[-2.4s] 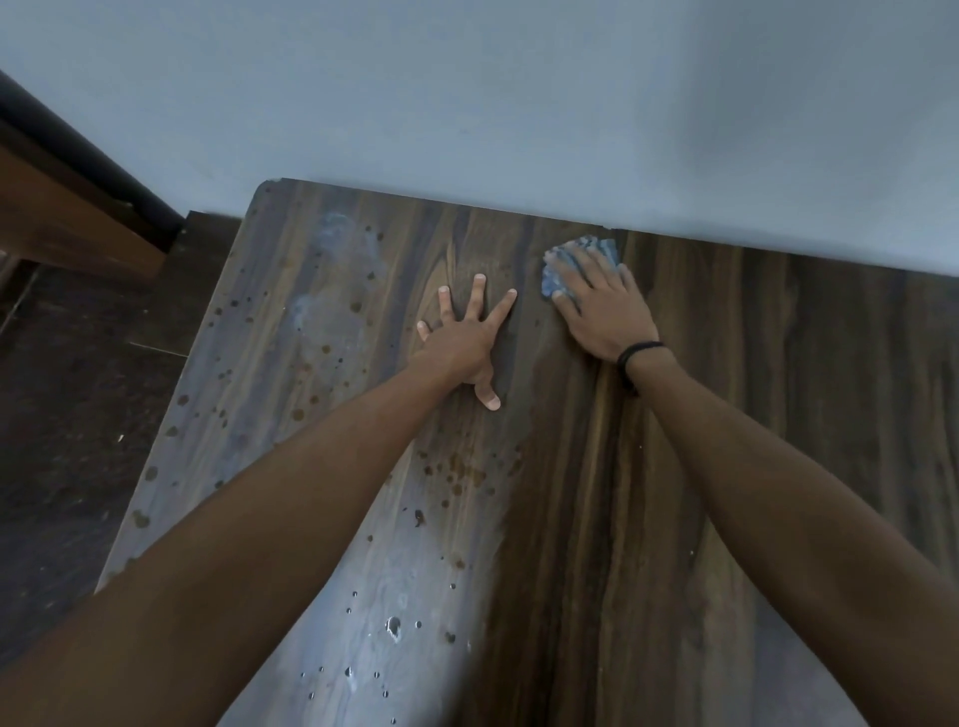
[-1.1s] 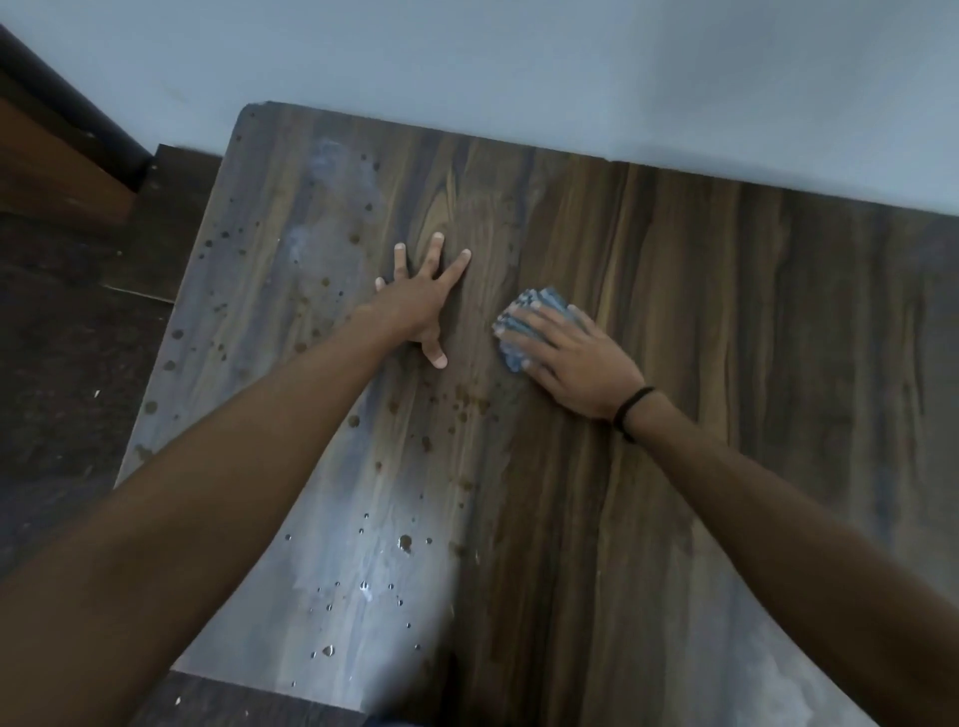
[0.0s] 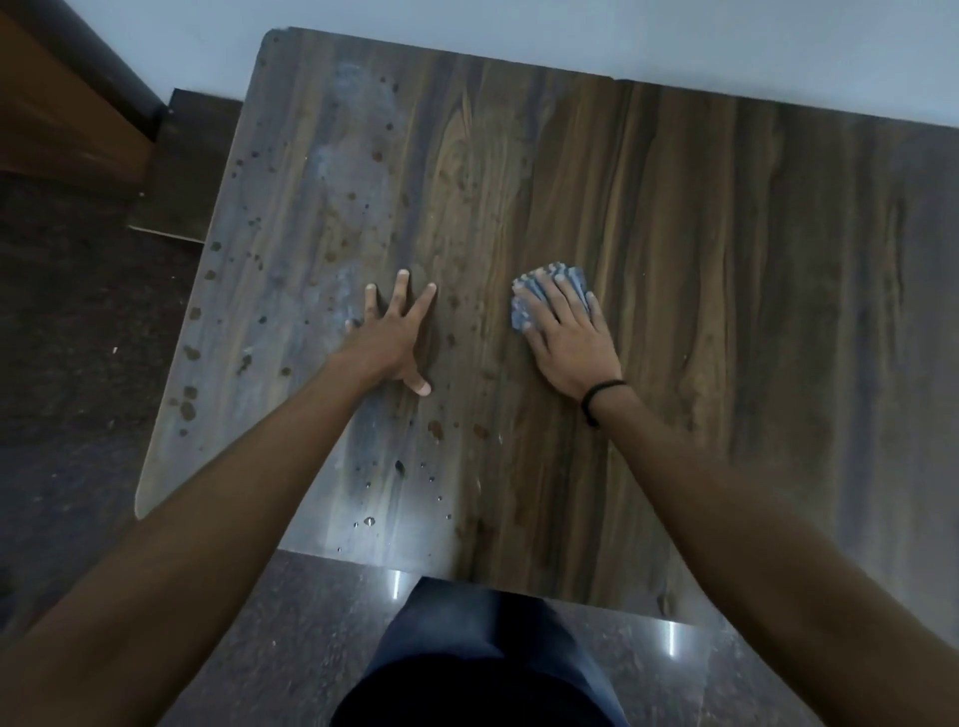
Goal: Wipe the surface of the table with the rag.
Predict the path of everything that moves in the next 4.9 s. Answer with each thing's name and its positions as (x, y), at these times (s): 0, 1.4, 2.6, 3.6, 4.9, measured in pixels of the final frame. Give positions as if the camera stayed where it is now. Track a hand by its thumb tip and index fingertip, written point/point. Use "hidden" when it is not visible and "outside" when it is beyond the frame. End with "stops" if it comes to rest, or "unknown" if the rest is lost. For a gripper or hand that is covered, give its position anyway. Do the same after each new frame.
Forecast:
blue checked rag: (550, 298) (517, 465) (478, 509) (460, 443) (507, 275)
left hand: (423, 398)/(429, 288) (394, 470)/(387, 356) (393, 468)/(388, 355) (394, 467)/(387, 352) (390, 357)/(395, 256)
right hand: (531, 322)/(525, 284) (496, 495)/(489, 448) (479, 540)/(450, 510) (452, 474)/(432, 435) (491, 300)/(481, 263)

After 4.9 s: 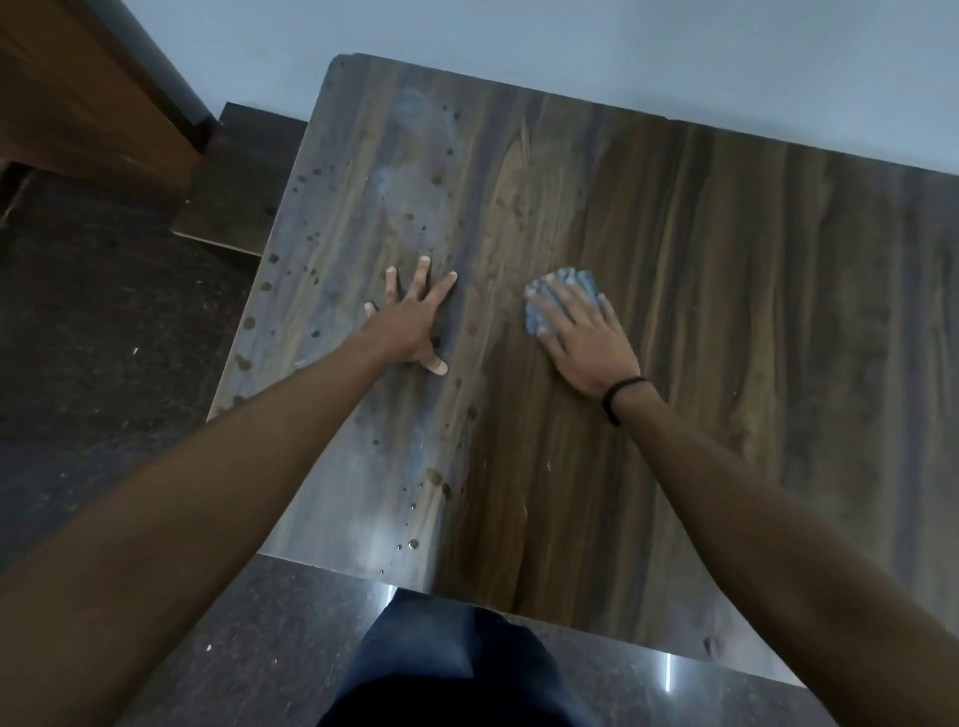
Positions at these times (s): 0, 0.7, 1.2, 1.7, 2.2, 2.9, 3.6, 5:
blue checked rag: (562, 303) (578, 251) (580, 211) (593, 182) (620, 146) (626, 119) (590, 111) (534, 190)
left hand: (440, 378)/(450, 278) (458, 290)/(462, 195) (481, 259)/(491, 163) (486, 246)/(496, 153) (513, 205)/(521, 117) (511, 205)/(519, 115) (460, 206)/(463, 115) (437, 215)/(433, 124)
right hand: (545, 326)/(536, 289) (557, 270)/(554, 235) (557, 230)/(558, 195) (576, 198)/(572, 166) (593, 158)/(601, 127) (599, 128)/(609, 98) (566, 122)/(573, 93) (518, 215)/(512, 180)

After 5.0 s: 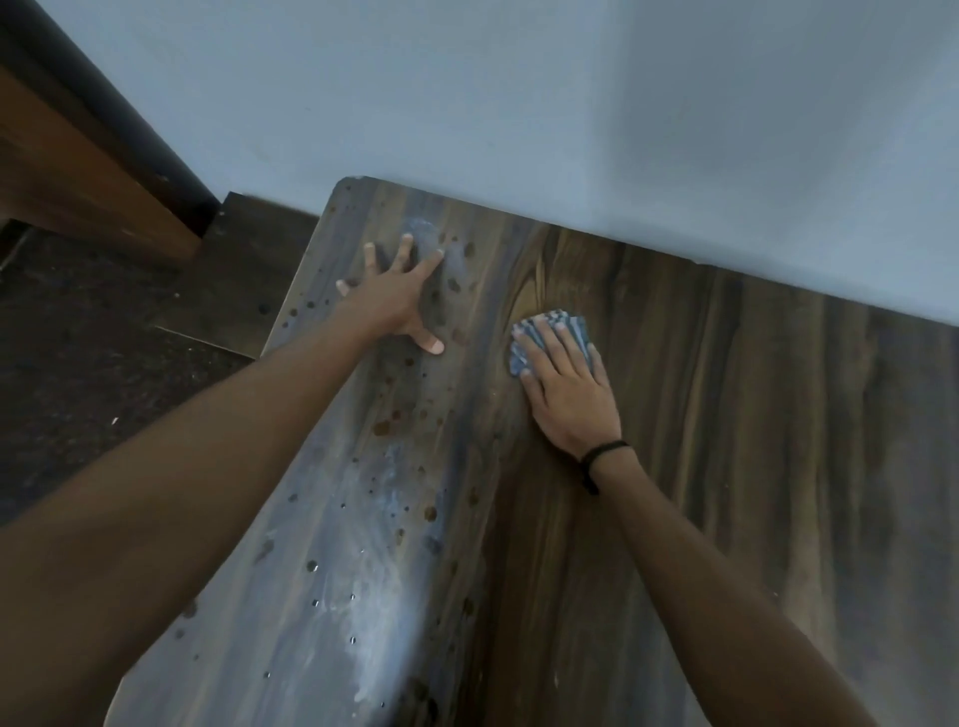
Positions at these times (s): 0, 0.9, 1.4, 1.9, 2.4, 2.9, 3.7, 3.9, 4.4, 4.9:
blue checked rag: (548, 343) (585, 297) (503, 380) (537, 405) (477, 486) (497, 537) (483, 560) (416, 677) (470, 640) outside
left hand: (439, 359)/(440, 258) (421, 370)/(432, 264) (421, 377)/(427, 274) (409, 441)/(407, 330) (374, 552)/(379, 423) (365, 579)/(353, 447) (318, 640)/(305, 494) (316, 648)/(300, 503) (311, 686)/(283, 540) (296, 726)/(255, 582)
right hand: (530, 371)/(525, 330) (559, 316)/(565, 279) (486, 411)/(478, 368) (517, 428)/(515, 385) (459, 519)/(450, 471) (483, 570)/(470, 521) (466, 594)/(458, 540) (414, 722)/(383, 678) (455, 678)/(441, 622) outside

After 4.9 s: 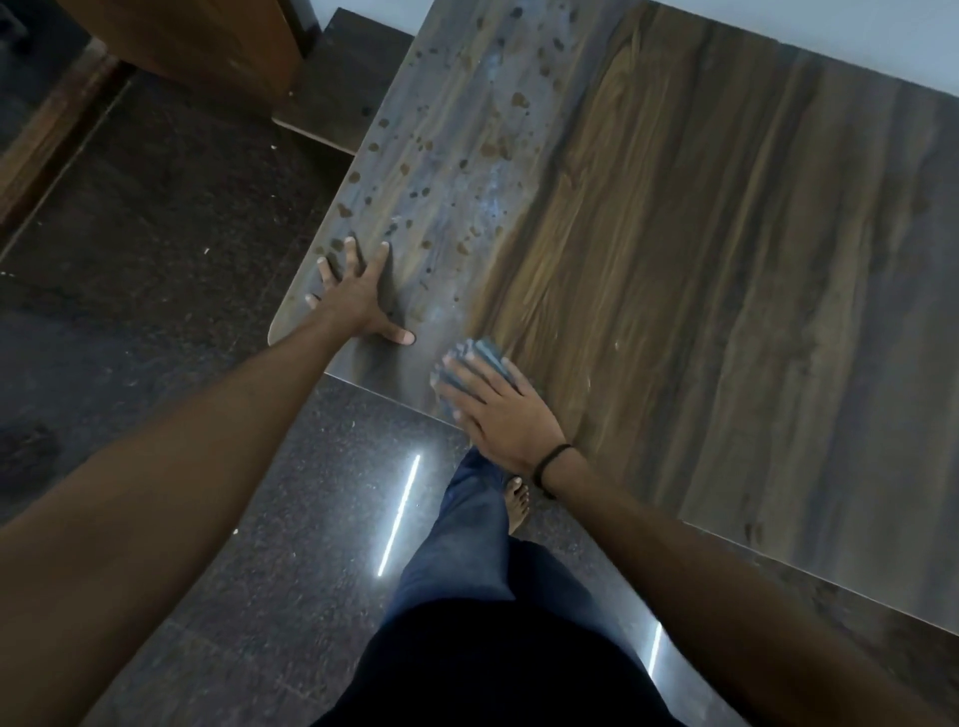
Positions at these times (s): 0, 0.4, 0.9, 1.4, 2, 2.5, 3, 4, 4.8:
blue checked rag: (470, 378) (475, 391) (492, 328) (453, 326) (483, 245) (468, 249) (529, 173) (556, 130) (603, 52)
left hand: (412, 349)/(385, 248) (410, 348)/(384, 248) (395, 333)/(373, 232) (372, 313)/(363, 223) (372, 312)/(361, 218) (415, 243)/(417, 138) (413, 252)/(428, 151) (449, 180)/(454, 84) (475, 122)/(497, 28)
right hand: (462, 405)/(443, 368) (473, 422)/(447, 389) (486, 354)/(468, 318) (445, 350)/(425, 315) (469, 268)/(459, 232) (457, 275)/(442, 244) (514, 194)/(507, 163) (537, 149)/(538, 118) (575, 61)/(588, 34)

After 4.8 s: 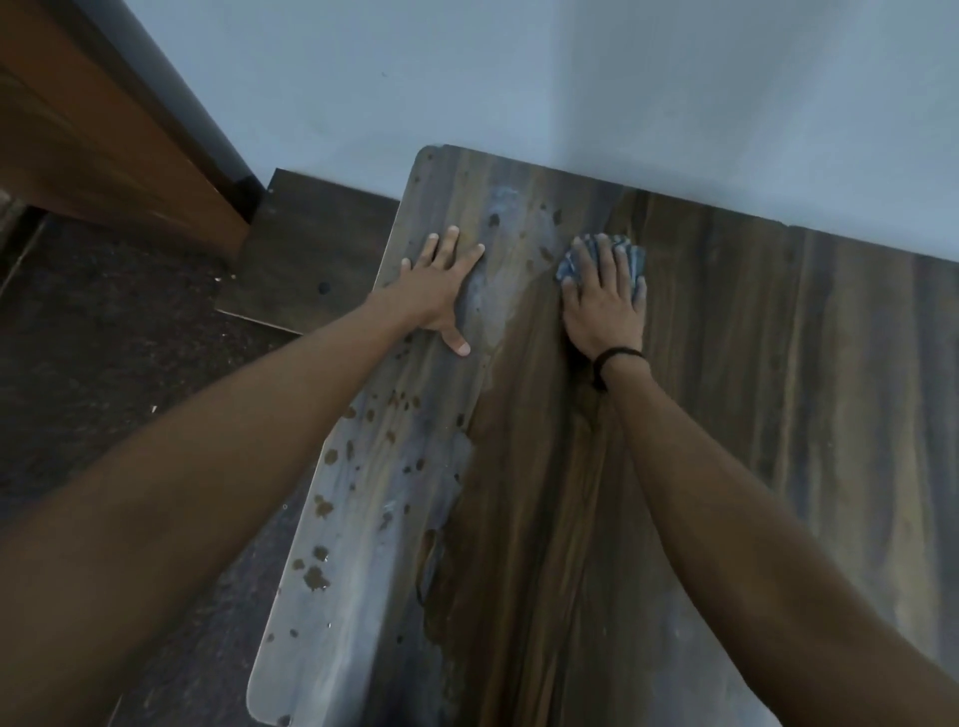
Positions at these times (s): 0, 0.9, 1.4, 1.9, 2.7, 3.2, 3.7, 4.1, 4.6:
blue checked rag: (601, 267) (568, 245) (622, 196) (543, 215) (537, 227) (564, 221) (506, 298) (497, 327) (535, 298)
left hand: (465, 356)/(474, 242) (473, 307)/(471, 198) (472, 306)/(471, 197) (473, 308)/(469, 199) (450, 326)/(450, 211) (449, 325)/(449, 209) (416, 398)/(423, 278) (417, 404)/(412, 285) (410, 429)/(404, 304)
right hand: (572, 280)/(579, 243) (550, 270)/(541, 234) (596, 209)/(604, 175) (523, 236)/(520, 198) (520, 250)/(514, 214) (538, 239)/(540, 203) (492, 328)/(480, 290) (486, 354)/(471, 316) (516, 319)/(511, 279)

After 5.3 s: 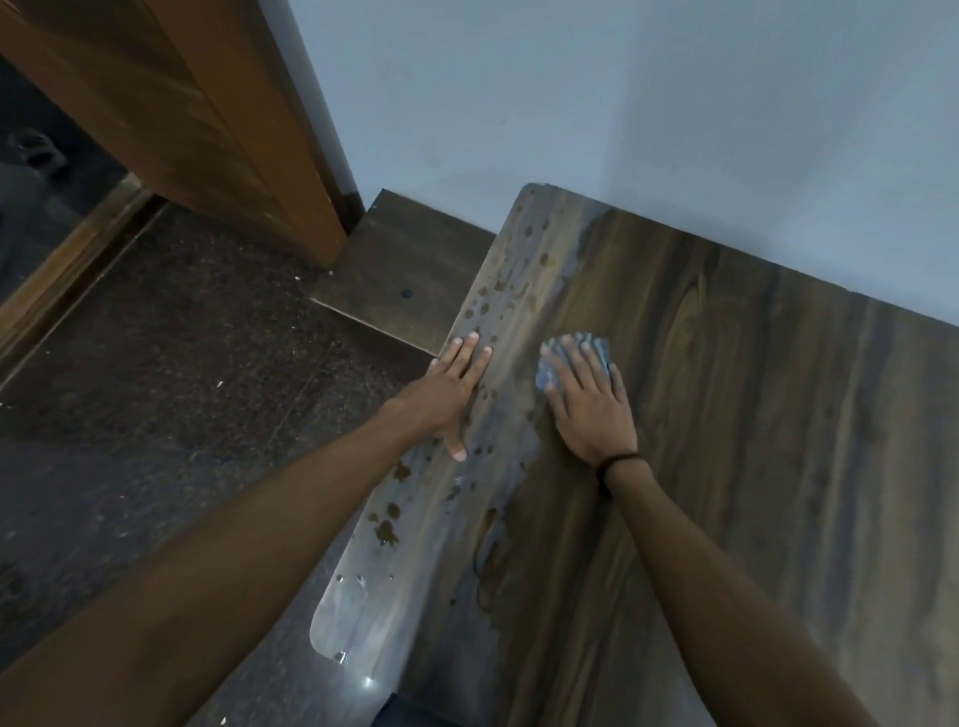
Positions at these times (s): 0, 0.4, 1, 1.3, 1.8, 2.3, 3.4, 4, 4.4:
blue checked rag: (574, 364) (570, 388) (532, 441) (515, 484) (545, 475) (506, 512) (512, 588) (475, 661) (480, 660)
left hand: (459, 460)/(481, 343) (436, 501)/(463, 380) (425, 528)/(444, 406) (422, 529)/(444, 409) (413, 572)/(451, 443) (414, 575)/(451, 447) (411, 587)/(442, 459) (377, 620)/(426, 488) (377, 617)/(426, 487)
right hand: (554, 383)/(553, 347) (545, 404)/(548, 368) (518, 466)/(507, 427) (499, 515)/(490, 471) (519, 491)/(522, 449) (491, 544)/(479, 499) (494, 616)/(485, 566) (467, 704)/(445, 656) (470, 698)/(448, 649)

